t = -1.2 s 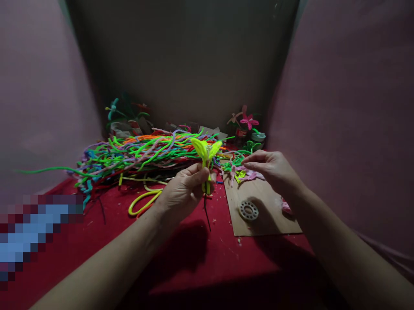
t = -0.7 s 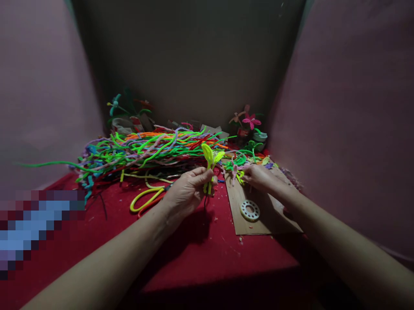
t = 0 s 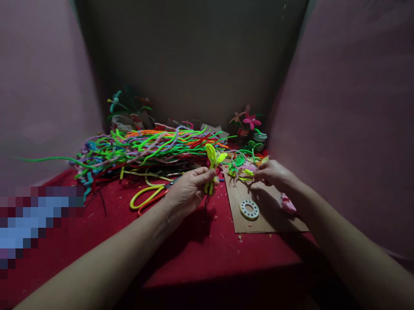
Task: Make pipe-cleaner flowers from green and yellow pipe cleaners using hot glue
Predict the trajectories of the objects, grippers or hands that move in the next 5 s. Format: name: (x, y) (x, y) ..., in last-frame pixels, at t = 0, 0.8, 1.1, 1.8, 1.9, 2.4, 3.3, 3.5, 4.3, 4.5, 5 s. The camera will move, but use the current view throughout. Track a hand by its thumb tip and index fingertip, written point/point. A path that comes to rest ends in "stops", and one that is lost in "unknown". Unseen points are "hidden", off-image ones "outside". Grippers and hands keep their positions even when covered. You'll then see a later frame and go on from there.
yellow pipe-cleaner flower: (213, 164) (214, 164) (214, 164) (212, 164) (214, 164) (219, 165) (221, 169) stops
yellow pipe-cleaner petal: (248, 174) (254, 172) (250, 171) (247, 164) (245, 162) (231, 173) (234, 179) stops
pink hot glue gun: (289, 205) (289, 205) (289, 205) (289, 205) (289, 205) (289, 205) (289, 205) (289, 205) (292, 210) (294, 213) (277, 213)
left hand: (218, 172)/(213, 179) (218, 171)/(214, 178) (219, 172)/(214, 179) (218, 171)/(215, 177) (219, 171)/(217, 177) (226, 178)/(225, 180) (227, 181)/(225, 184) (227, 181)/(223, 184) (226, 181)/(223, 184) (227, 181)/(222, 186) (227, 183)/(224, 188)
right hand: (255, 177)/(258, 180) (257, 181)/(256, 176) (247, 179)/(245, 180) (254, 176)/(257, 176) (250, 178)/(253, 179) (224, 186)/(224, 186) (237, 178)/(240, 180) (249, 183)/(244, 183) unknown

